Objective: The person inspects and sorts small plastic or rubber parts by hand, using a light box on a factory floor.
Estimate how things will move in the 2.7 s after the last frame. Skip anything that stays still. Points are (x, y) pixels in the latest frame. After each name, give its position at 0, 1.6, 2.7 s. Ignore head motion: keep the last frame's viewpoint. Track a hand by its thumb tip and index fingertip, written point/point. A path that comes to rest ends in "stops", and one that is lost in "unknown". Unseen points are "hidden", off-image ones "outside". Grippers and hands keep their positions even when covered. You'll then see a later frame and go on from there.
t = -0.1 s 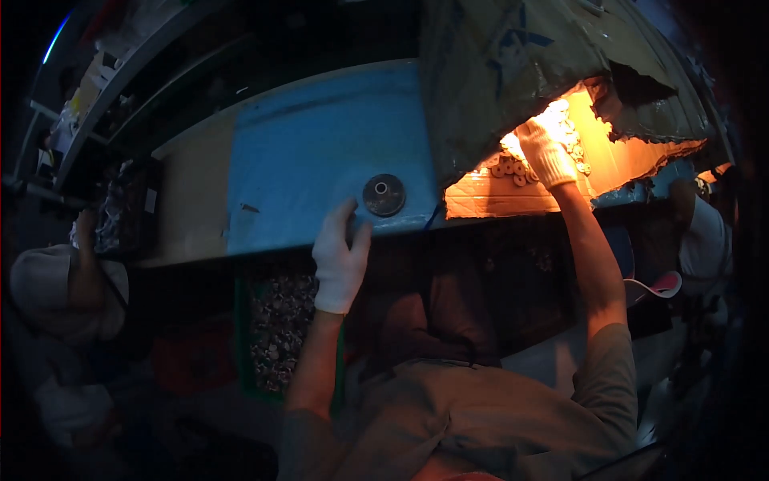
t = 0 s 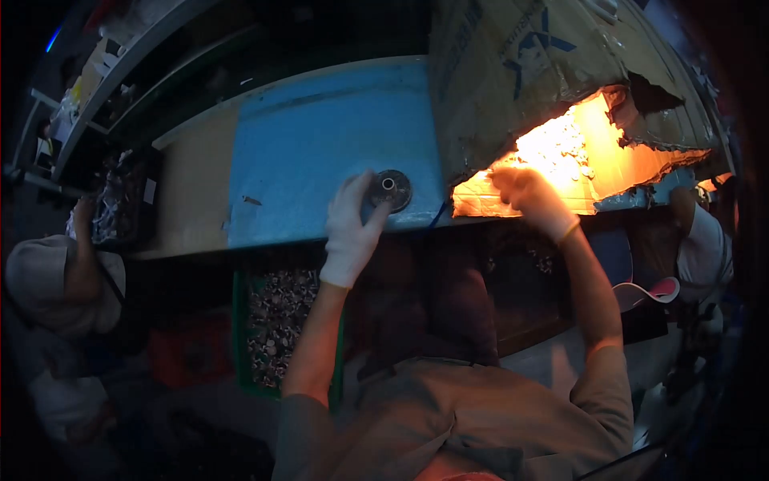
left hand: (386, 201)/(372, 174) (390, 180)/(381, 164) (387, 178)/(375, 165)
right hand: (496, 186)/(493, 178) (522, 296)/(524, 295) (540, 267)/(514, 254)

